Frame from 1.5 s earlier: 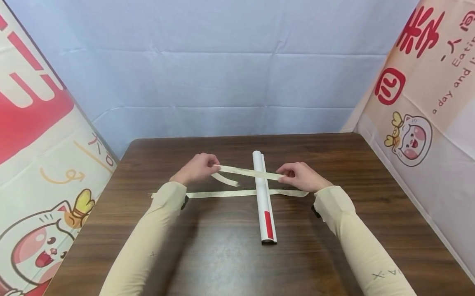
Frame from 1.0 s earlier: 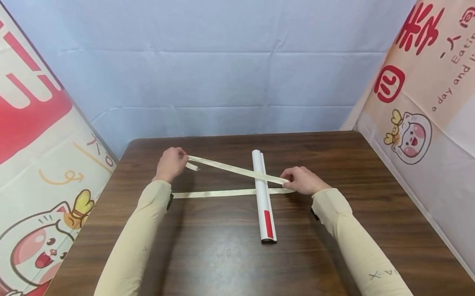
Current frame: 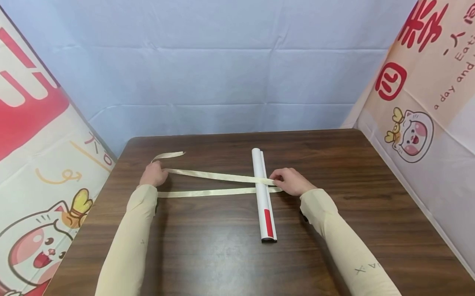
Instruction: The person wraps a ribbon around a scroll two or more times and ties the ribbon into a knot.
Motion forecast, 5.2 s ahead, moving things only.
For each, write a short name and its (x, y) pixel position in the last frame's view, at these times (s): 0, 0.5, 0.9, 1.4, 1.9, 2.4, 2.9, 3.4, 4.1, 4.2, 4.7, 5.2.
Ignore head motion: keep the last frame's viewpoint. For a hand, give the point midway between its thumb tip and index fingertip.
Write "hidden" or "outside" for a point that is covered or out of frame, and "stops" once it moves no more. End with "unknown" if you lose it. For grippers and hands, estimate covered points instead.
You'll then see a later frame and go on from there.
cream satin ribbon: (235, 178) (233, 181) (232, 182) (232, 183) (229, 182) (227, 182) stops
left hand: (169, 167) (159, 169) (159, 172) (157, 170) (154, 174) (162, 190) (160, 193) (157, 193) (145, 182) (143, 180) (139, 166) (152, 145)
right hand: (277, 181) (274, 181) (273, 182) (274, 181) (274, 174) (280, 165) (282, 165) (283, 167) (281, 166) (280, 166) (278, 166) (271, 165)

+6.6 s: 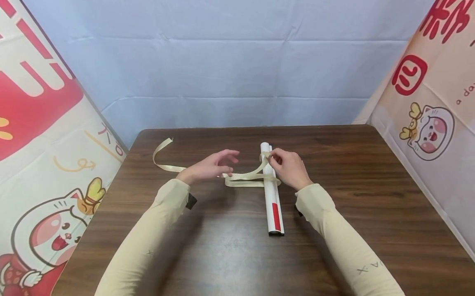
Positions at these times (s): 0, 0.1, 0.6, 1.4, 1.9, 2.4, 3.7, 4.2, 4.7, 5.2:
cream satin ribbon: (245, 176) (245, 176) (253, 177) (267, 177) (267, 177) stops
left hand: (241, 162) (234, 165) (209, 178) (200, 180) (189, 180) (171, 179) (211, 161) (253, 164) (272, 174) (275, 178)
right hand: (275, 158) (280, 157) (318, 146) (350, 148) (348, 150) (354, 156) (329, 156) (295, 176) (288, 180) (285, 177)

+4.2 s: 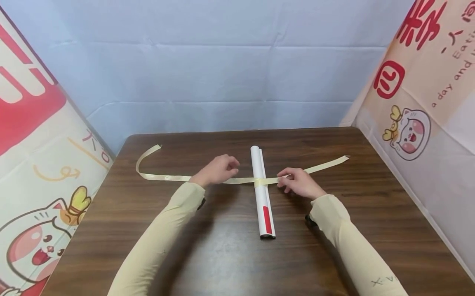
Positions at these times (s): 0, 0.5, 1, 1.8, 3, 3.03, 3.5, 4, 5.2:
left hand: (243, 168) (262, 176) (266, 181) (266, 180) (266, 183) (266, 183) (267, 183) (267, 183) (252, 180)
right hand: (285, 178) (278, 182) (275, 179) (269, 185) (272, 181) (272, 182) (270, 187) (274, 187) (285, 199)

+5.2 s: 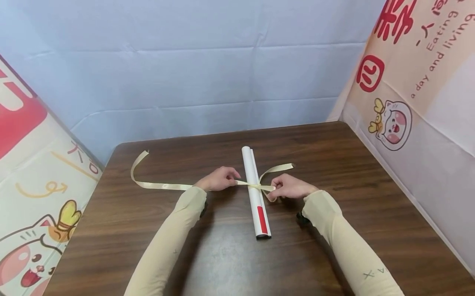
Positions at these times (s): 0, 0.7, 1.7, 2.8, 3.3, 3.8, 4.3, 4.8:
left hand: (244, 181) (221, 179) (195, 178) (189, 189) (189, 188) (199, 184) (226, 179) (241, 179)
right hand: (277, 197) (297, 186) (302, 168) (308, 178) (308, 179) (309, 176) (301, 173) (286, 178)

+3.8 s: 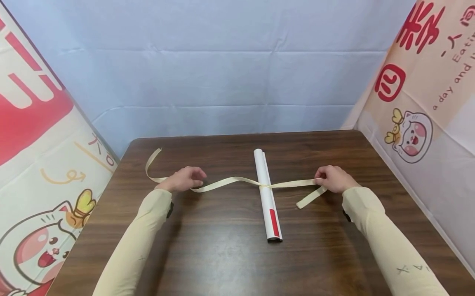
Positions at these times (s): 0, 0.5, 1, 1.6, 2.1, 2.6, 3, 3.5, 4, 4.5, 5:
left hand: (210, 181) (236, 178) (251, 179) (255, 185) (253, 189) (251, 196) (252, 204) (261, 198) (266, 190) (265, 187) (263, 181)
right hand: (320, 182) (312, 178) (296, 182) (291, 185) (290, 187) stops

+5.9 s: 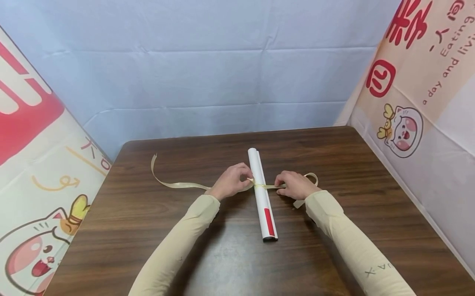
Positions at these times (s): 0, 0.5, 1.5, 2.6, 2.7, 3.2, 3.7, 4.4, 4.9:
right hand: (283, 190) (282, 190) (284, 183) (279, 170) (278, 170) (262, 171) (257, 179) (259, 183) (261, 182)

